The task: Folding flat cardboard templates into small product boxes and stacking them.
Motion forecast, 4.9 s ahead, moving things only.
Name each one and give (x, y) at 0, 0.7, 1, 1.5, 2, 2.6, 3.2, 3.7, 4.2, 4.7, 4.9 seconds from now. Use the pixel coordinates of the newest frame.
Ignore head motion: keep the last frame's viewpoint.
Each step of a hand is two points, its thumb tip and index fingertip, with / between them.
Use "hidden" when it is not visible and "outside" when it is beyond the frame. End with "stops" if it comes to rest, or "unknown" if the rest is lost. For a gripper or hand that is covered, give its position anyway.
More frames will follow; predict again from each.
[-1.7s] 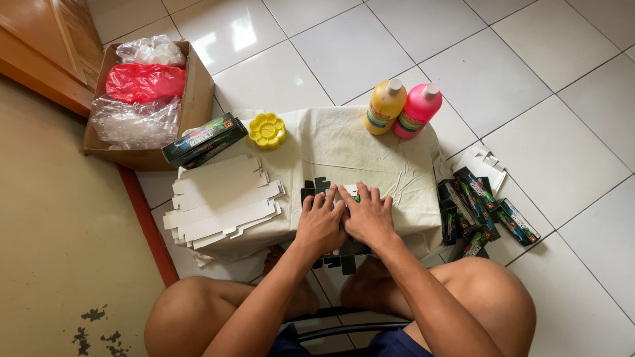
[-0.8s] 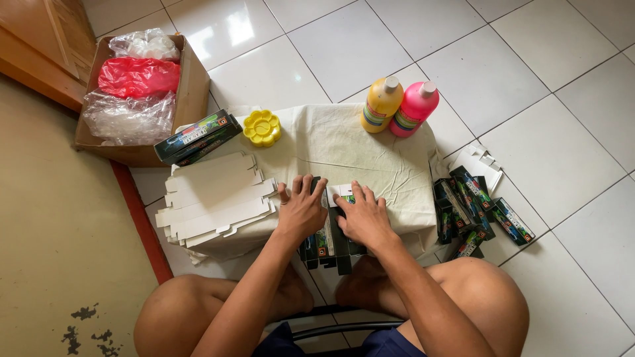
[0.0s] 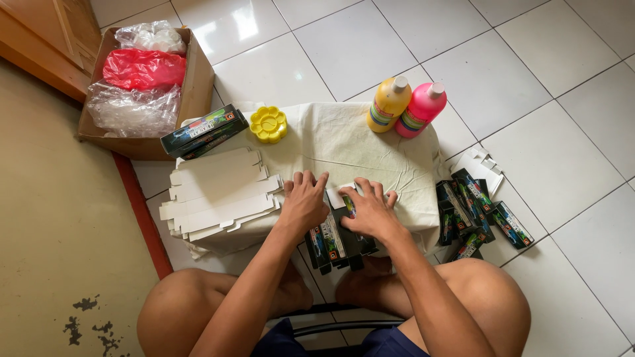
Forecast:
left hand: (320, 207)/(325, 177) (318, 211)/(317, 191) (319, 194)/(325, 192) (323, 200)/(330, 201) (310, 204)/(318, 192) (309, 195)/(319, 187) (316, 192)/(320, 194) (323, 203)/(327, 193) (325, 200)/(331, 188) (326, 204)/(330, 187) (331, 205)/(330, 187)
right hand: (341, 219)/(342, 195) (337, 222)/(342, 203) (337, 216)/(345, 199) (337, 218)/(339, 203) (343, 214)/(343, 206) (336, 215)/(330, 194) (336, 214)/(331, 198) (346, 208)/(338, 192) stops

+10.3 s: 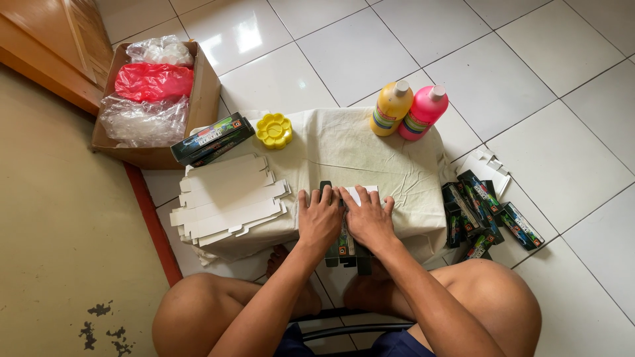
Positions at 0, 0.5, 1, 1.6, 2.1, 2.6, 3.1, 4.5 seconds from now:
black printed cardboard box template: (349, 226) (349, 225) (348, 225) (348, 225) (349, 226) (349, 228) (359, 241) (358, 244)
left hand: (343, 206)/(333, 190) (345, 212)/(334, 191) (347, 210)/(334, 188) (336, 206)/(334, 190) (329, 205)/(333, 190) (341, 215)/(338, 195) (355, 232)/(355, 217) (351, 242)/(347, 221)
right hand: (353, 212)/(341, 190) (352, 211)/(342, 191) (353, 212)/(342, 190) (354, 210)/(344, 190) (353, 212)/(343, 192) (353, 212)/(348, 193) (356, 201)/(355, 188) (353, 216)/(346, 204)

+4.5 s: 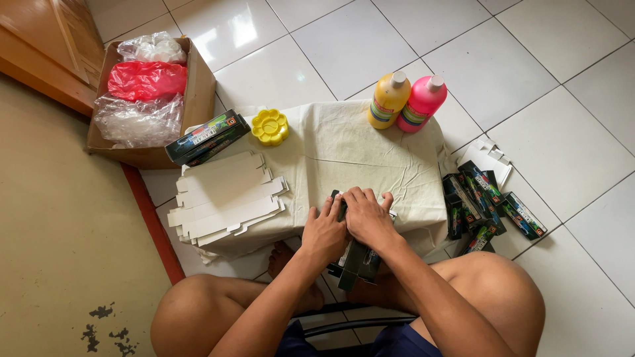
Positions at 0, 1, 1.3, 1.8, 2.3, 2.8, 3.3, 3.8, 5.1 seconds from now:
black printed cardboard box template: (358, 239) (360, 231) (363, 227) (361, 219) (358, 219) (360, 217) (354, 221) (357, 216) (342, 209)
left hand: (351, 237)/(347, 216) (353, 220)/(346, 192) (356, 215)/(346, 188) (354, 207)/(343, 181) (341, 204)/(345, 179) (345, 202)/(343, 179) (374, 246)/(356, 206) (368, 256)/(363, 212) (347, 244)/(345, 219)
right hand: (352, 211)/(345, 199) (402, 308)/(387, 310) (341, 282)/(333, 281) (363, 187)/(370, 191) (353, 206)/(352, 185) (346, 203)/(350, 178) (360, 219)/(369, 196) (381, 204)/(387, 179) (366, 198)/(364, 170)

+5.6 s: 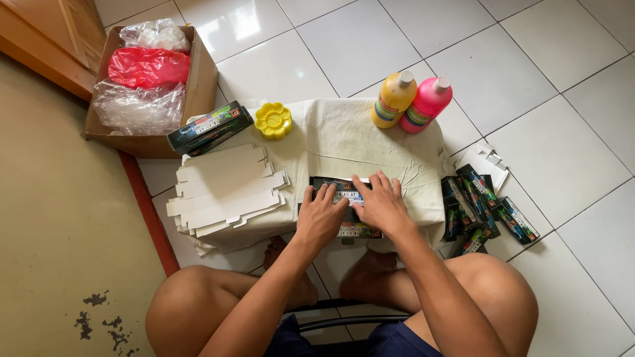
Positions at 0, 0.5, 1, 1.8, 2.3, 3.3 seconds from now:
left hand: (343, 212)/(342, 204) (347, 207)/(342, 185) (349, 203)/(343, 181) (344, 198)/(345, 174) (344, 200)/(343, 180) (348, 206)/(343, 177)

